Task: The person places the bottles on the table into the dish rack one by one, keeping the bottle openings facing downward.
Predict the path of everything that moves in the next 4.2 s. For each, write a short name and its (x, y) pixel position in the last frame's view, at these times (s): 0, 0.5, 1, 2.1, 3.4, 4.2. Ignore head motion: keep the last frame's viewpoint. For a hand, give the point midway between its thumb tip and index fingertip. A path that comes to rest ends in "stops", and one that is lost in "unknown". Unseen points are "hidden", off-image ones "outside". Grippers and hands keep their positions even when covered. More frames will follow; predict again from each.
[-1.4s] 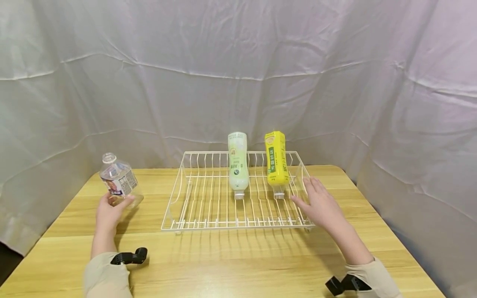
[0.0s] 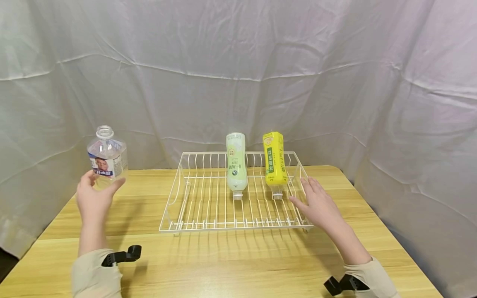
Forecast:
clear plastic bottle with blue portrait label: (107, 161) (131, 160) (167, 163) (226, 184) (251, 195) (250, 193)
left hand: (112, 174) (130, 170) (157, 173) (209, 186) (233, 187) (222, 177)

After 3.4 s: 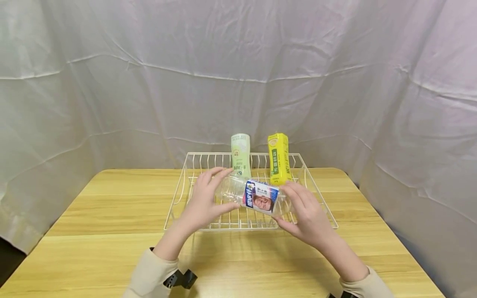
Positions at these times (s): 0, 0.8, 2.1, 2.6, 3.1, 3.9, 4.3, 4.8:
clear plastic bottle with blue portrait label: (256, 196) (255, 194) (201, 171) (199, 165) (204, 167) (209, 169) stops
left hand: (238, 187) (227, 177) (190, 148) (194, 138) (203, 142) (210, 144) (210, 139) (212, 139)
right hand: (279, 201) (278, 203) (307, 188) unknown

